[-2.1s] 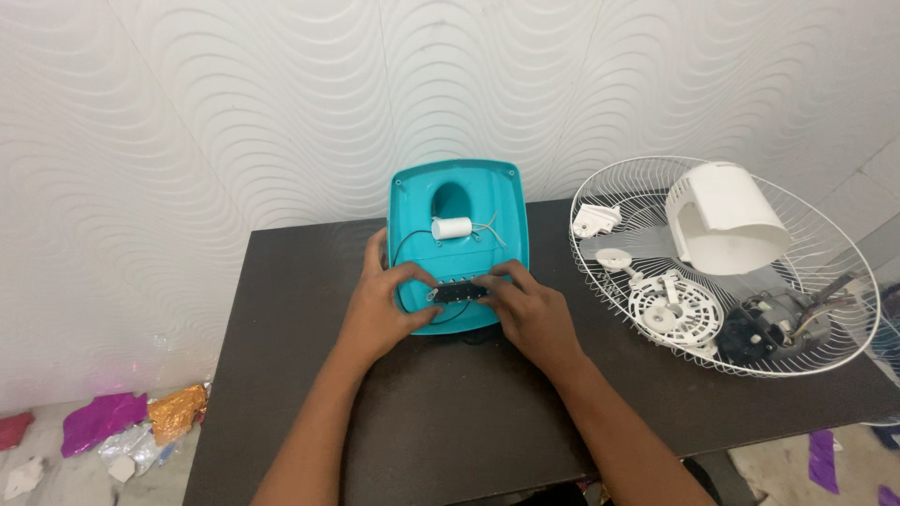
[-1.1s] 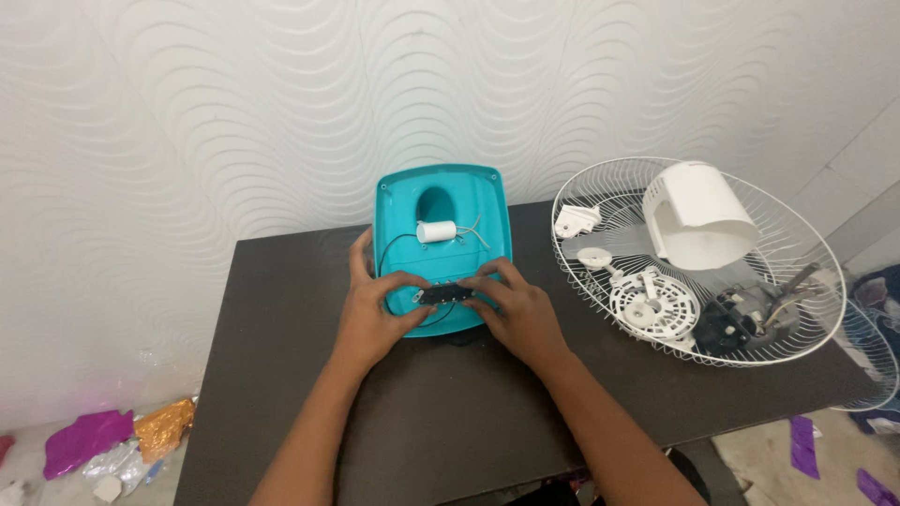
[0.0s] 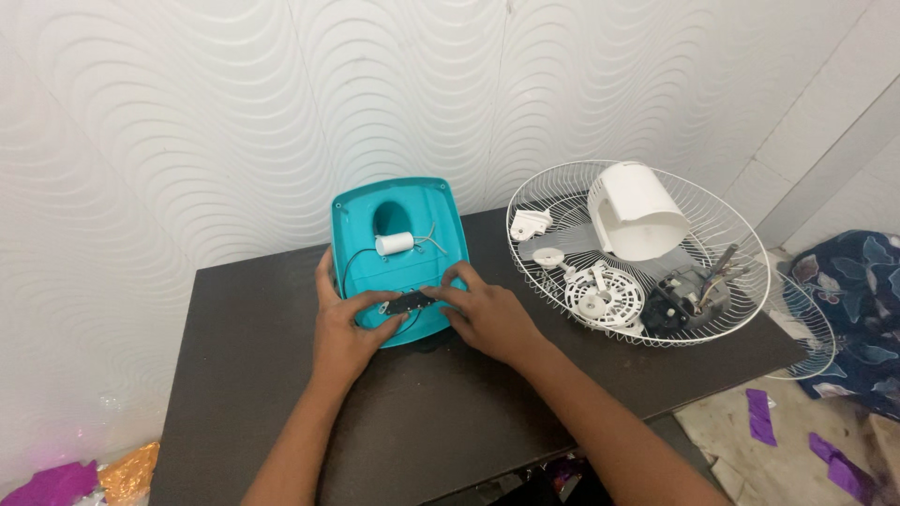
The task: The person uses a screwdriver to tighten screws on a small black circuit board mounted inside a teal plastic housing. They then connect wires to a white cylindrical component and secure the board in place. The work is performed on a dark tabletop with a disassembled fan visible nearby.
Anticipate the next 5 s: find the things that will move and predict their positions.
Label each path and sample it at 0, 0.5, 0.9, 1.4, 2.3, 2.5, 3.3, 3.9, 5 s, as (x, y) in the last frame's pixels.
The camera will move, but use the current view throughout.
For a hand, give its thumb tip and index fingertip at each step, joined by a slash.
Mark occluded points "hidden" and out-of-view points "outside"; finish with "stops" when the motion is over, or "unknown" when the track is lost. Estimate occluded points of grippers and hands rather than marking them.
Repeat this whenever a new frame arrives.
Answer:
yellow-handled screwdriver: hidden (569, 260) (564, 275) (562, 270) (470, 301) stops
right hand: (444, 313)/(425, 288) (551, 272)/(557, 262) (562, 289)/(567, 274) (555, 281)/(564, 267) (446, 301)/(449, 294) (451, 301)/(449, 291) (454, 299)/(452, 291) (452, 299)/(448, 290) (446, 295)/(449, 288)

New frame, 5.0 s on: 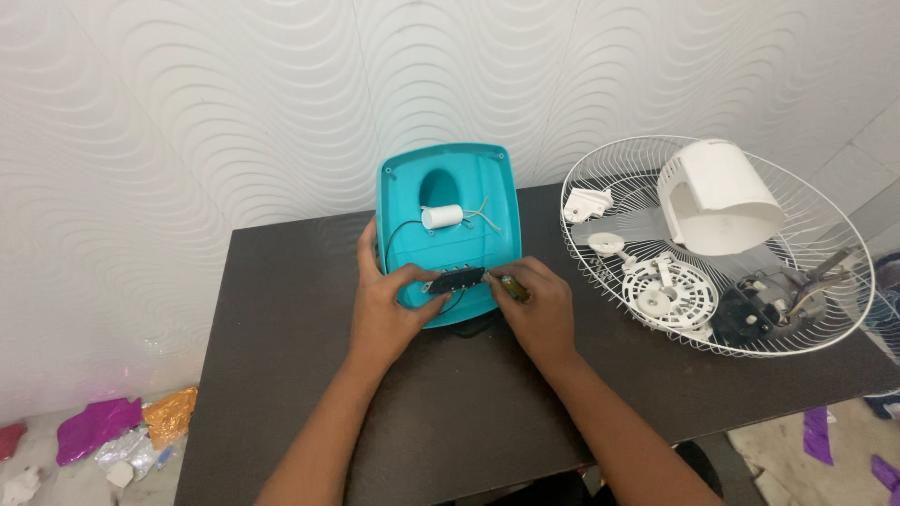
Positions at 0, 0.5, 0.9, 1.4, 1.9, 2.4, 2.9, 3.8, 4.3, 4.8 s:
yellow-handled screwdriver: (512, 285) (522, 277) (538, 276) (530, 289) (523, 290) (521, 288) (523, 291) (521, 288) stops
right hand: (489, 279)/(493, 272) (494, 275)/(498, 262) (546, 275)/(546, 268) (539, 304)/(543, 285) (530, 305)/(534, 287) (517, 302)/(533, 281) (521, 300)/(538, 292) (513, 294)/(533, 281) stops

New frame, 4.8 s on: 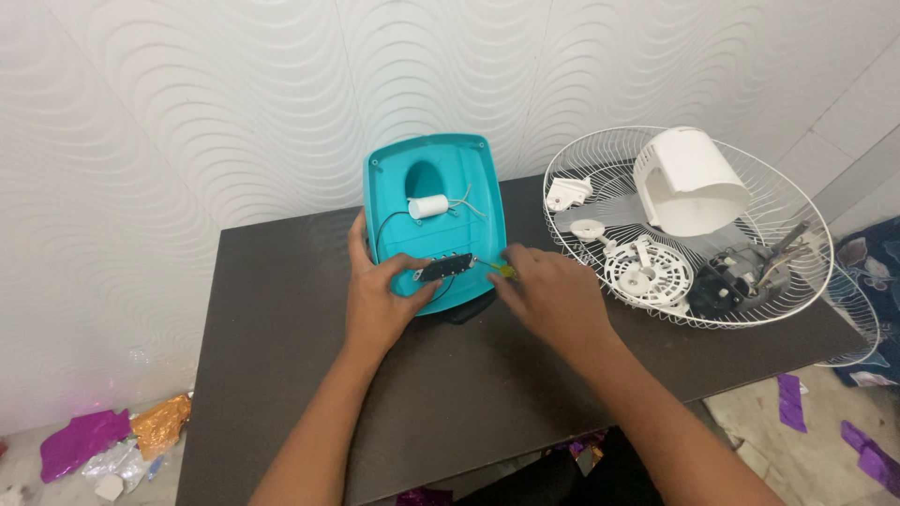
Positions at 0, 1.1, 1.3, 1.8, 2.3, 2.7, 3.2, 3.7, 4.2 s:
right hand: (496, 275)/(520, 271) (498, 279)/(515, 270) (495, 277)/(517, 273) (497, 283)/(511, 274) (490, 272)/(508, 276) (494, 278)/(505, 261) (492, 279)/(493, 264) stops

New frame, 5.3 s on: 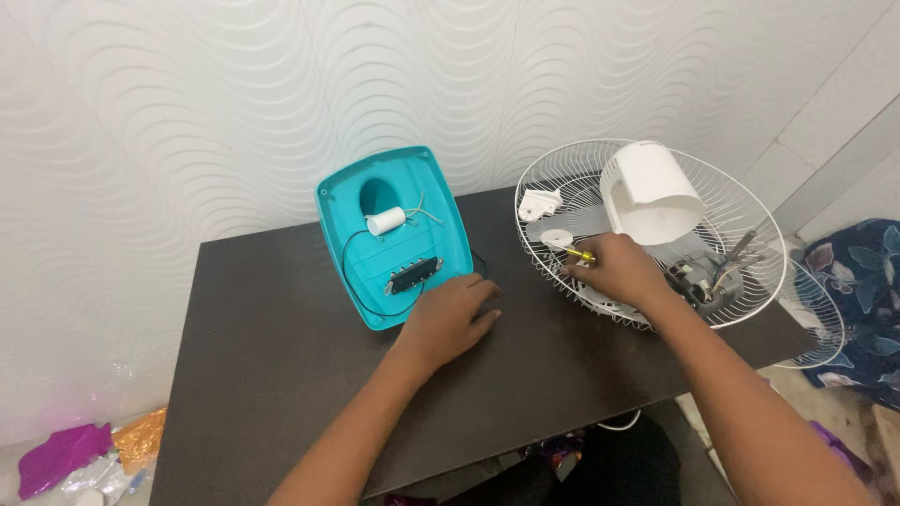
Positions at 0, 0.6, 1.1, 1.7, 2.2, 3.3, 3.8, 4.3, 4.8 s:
yellow-handled screwdriver: (582, 256) (570, 258) (520, 256) (423, 276) (432, 287) (438, 281) (435, 285) (431, 290) (428, 289)
left hand: (495, 316)/(493, 297) (502, 326)/(504, 310) (480, 284)/(478, 257) (398, 295)/(391, 277) (395, 295)/(385, 262) (397, 301)/(387, 287) stops
right hand: (564, 274)/(575, 265) (563, 274)/(570, 256) (493, 258)/(500, 261) (407, 281)/(406, 284) (401, 294)/(404, 278) (412, 284)/(408, 274) (408, 293)/(406, 284) stops

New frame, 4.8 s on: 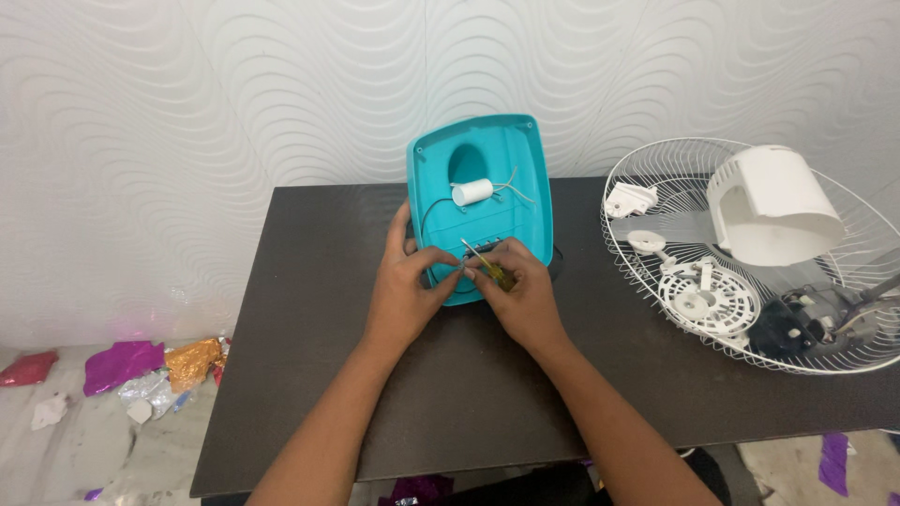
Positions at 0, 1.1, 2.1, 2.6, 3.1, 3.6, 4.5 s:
yellow-handled screwdriver: (496, 271) (480, 272) (516, 278) (515, 291) (514, 285) (499, 286) (491, 284)
right hand: (468, 274)/(468, 265) (467, 272)/(471, 263) (505, 280)/(505, 266) (503, 290)/(506, 277) (497, 288)/(501, 276) (489, 294)/(498, 274) (484, 296)/(499, 272)

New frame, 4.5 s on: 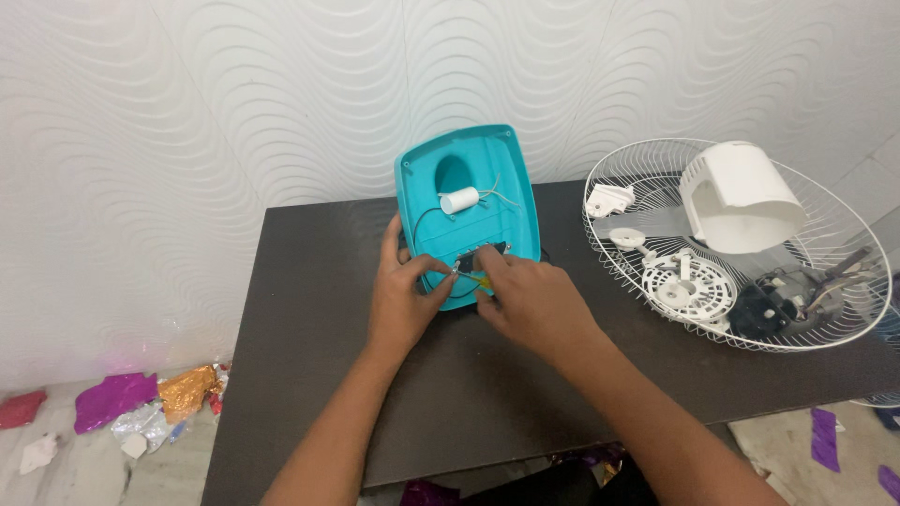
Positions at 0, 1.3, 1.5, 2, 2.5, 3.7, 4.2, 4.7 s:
right hand: (478, 296)/(491, 272) (471, 290)/(503, 291) (481, 294)/(488, 270) (479, 294)/(486, 272) (479, 290)/(490, 275) (474, 285)/(498, 281) (471, 298)/(496, 294) (484, 294)/(486, 290)

